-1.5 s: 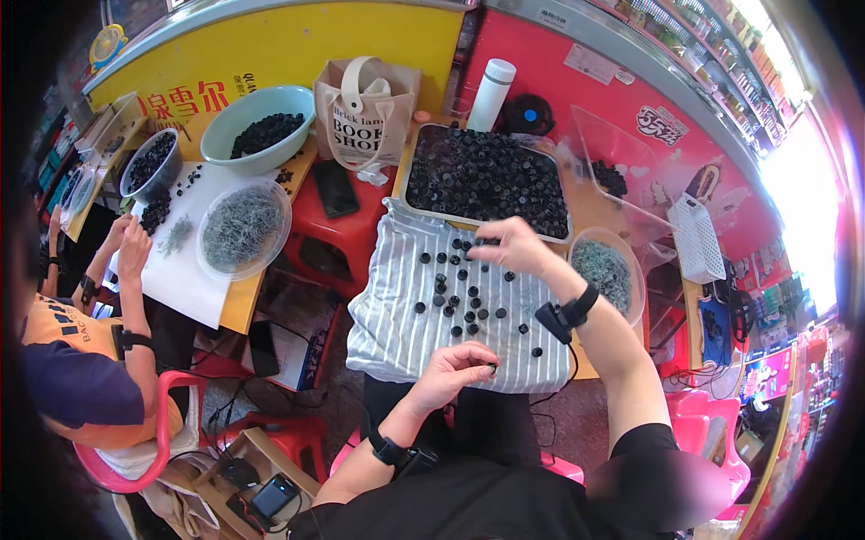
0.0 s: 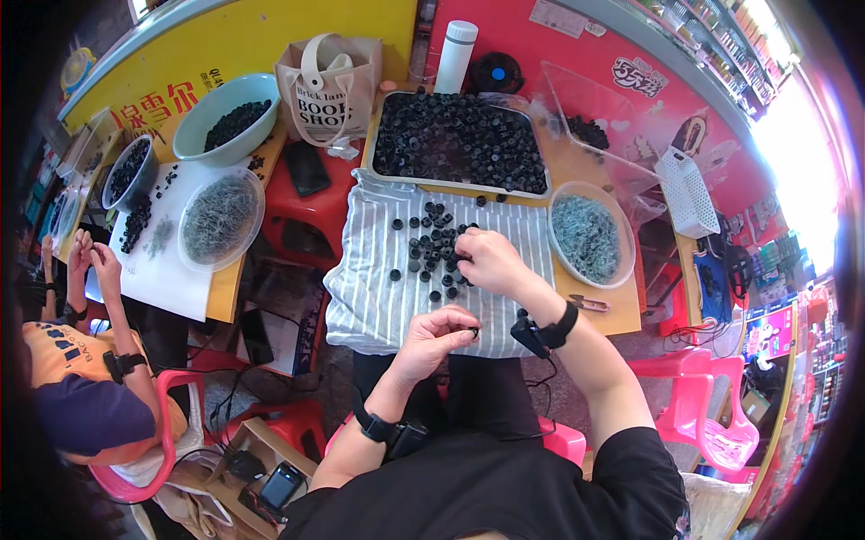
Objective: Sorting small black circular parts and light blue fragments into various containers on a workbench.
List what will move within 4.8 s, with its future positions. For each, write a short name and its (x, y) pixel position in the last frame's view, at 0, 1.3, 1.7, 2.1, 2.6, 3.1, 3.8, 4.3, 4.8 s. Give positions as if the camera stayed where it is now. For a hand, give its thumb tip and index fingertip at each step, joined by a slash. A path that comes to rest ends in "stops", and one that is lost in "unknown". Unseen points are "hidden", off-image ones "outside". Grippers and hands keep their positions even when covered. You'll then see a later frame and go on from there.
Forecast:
small black round cap: (474, 332) (470, 329) (469, 327) (469, 325) (468, 323) (468, 323) (466, 325) (463, 324) (459, 321)
tiny light blue wire spring: hidden (528, 280) (494, 313) (490, 312) (476, 312) (486, 317) (473, 326) (468, 326) (462, 323)
left hand: (469, 336)/(476, 328) (466, 335)/(470, 324) (466, 333)/(472, 321) (466, 333)/(472, 318) (466, 331)/(470, 316) (463, 332)/(468, 316) (459, 332)/(464, 314) (456, 333)/(460, 314) (452, 332)/(456, 311)
right hand: (467, 262)/(463, 254) (530, 286)/(533, 281) (500, 314)/(497, 313) (495, 313)/(495, 310) (488, 322)/(483, 311) (494, 325)/(498, 316) (481, 333)/(481, 327) (474, 332)/(476, 327) (469, 330)/(471, 319)

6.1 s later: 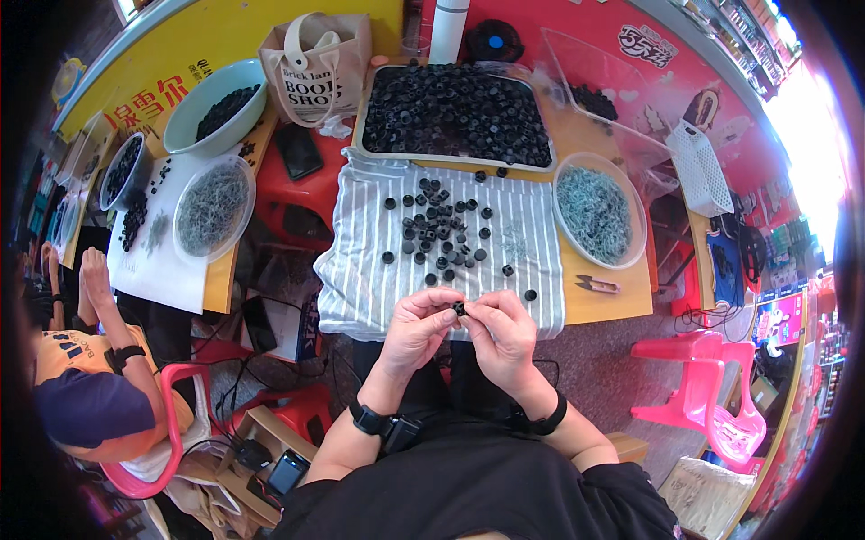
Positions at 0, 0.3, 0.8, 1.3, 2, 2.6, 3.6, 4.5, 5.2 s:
right hand: (466, 318)/(470, 309) (464, 321)/(471, 313) (464, 321)/(469, 318) (457, 320)/(469, 311) (461, 308)/(468, 298) (465, 309)/(463, 292) (558, 169)/(556, 153) (481, 309)/(478, 305) (482, 267)/(483, 264)

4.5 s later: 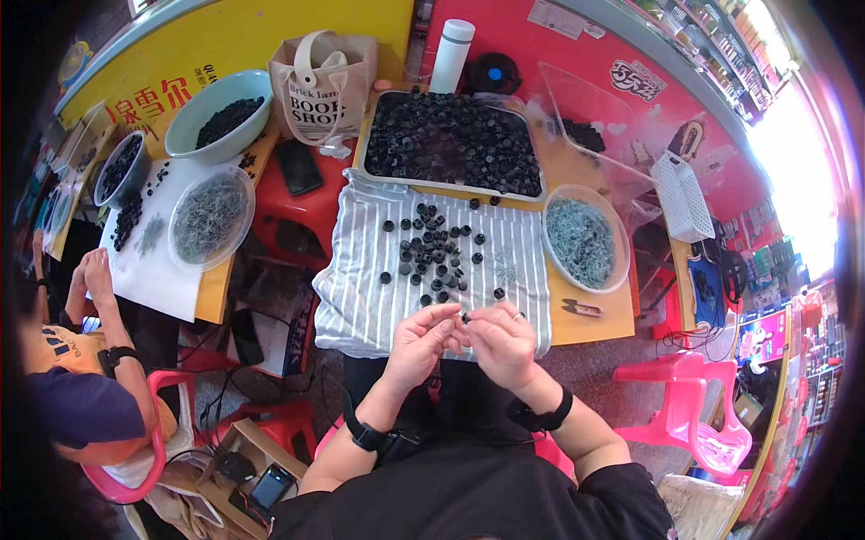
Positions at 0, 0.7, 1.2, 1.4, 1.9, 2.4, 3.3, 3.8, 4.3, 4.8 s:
right hand: (473, 329)/(471, 324) (475, 289)/(476, 287) (470, 275)/(474, 273) (480, 318)/(482, 315) (513, 282)/(506, 280) (510, 281)/(509, 275) (514, 278)/(513, 275) (508, 280)/(509, 276) (506, 273)/(508, 271) (514, 274)/(509, 269)

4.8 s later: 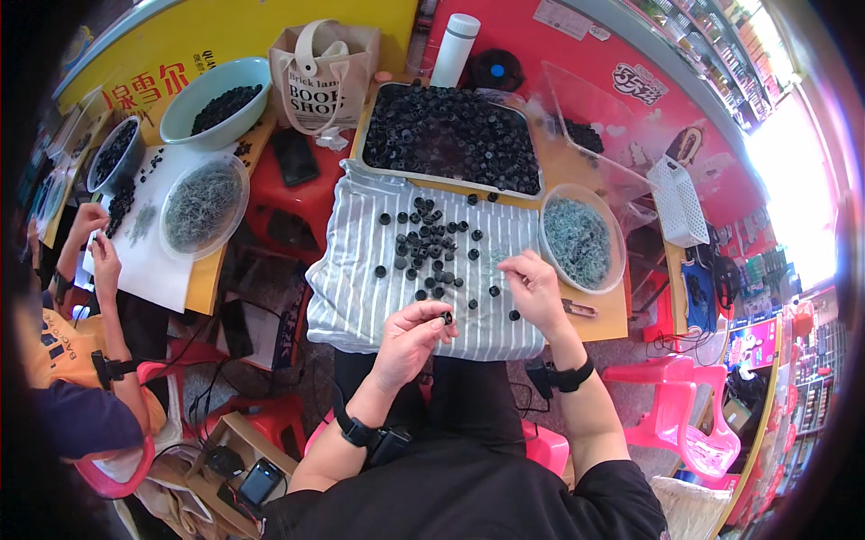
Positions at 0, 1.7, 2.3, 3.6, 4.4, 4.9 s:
tiny light blue wire spring: (497, 269) (488, 283) (492, 289) (470, 303) (471, 315) (468, 322)
left hand: (438, 324)/(448, 308) (481, 286)/(479, 292) (483, 271)/(477, 285) (434, 347)/(441, 330) (449, 316)/(459, 299) (448, 319)/(460, 304)
right hand: (509, 272)/(505, 267) (500, 282)/(497, 275) (498, 296)/(498, 292) (476, 313)/(474, 306) (476, 324)/(478, 317) (472, 330)/(476, 322)

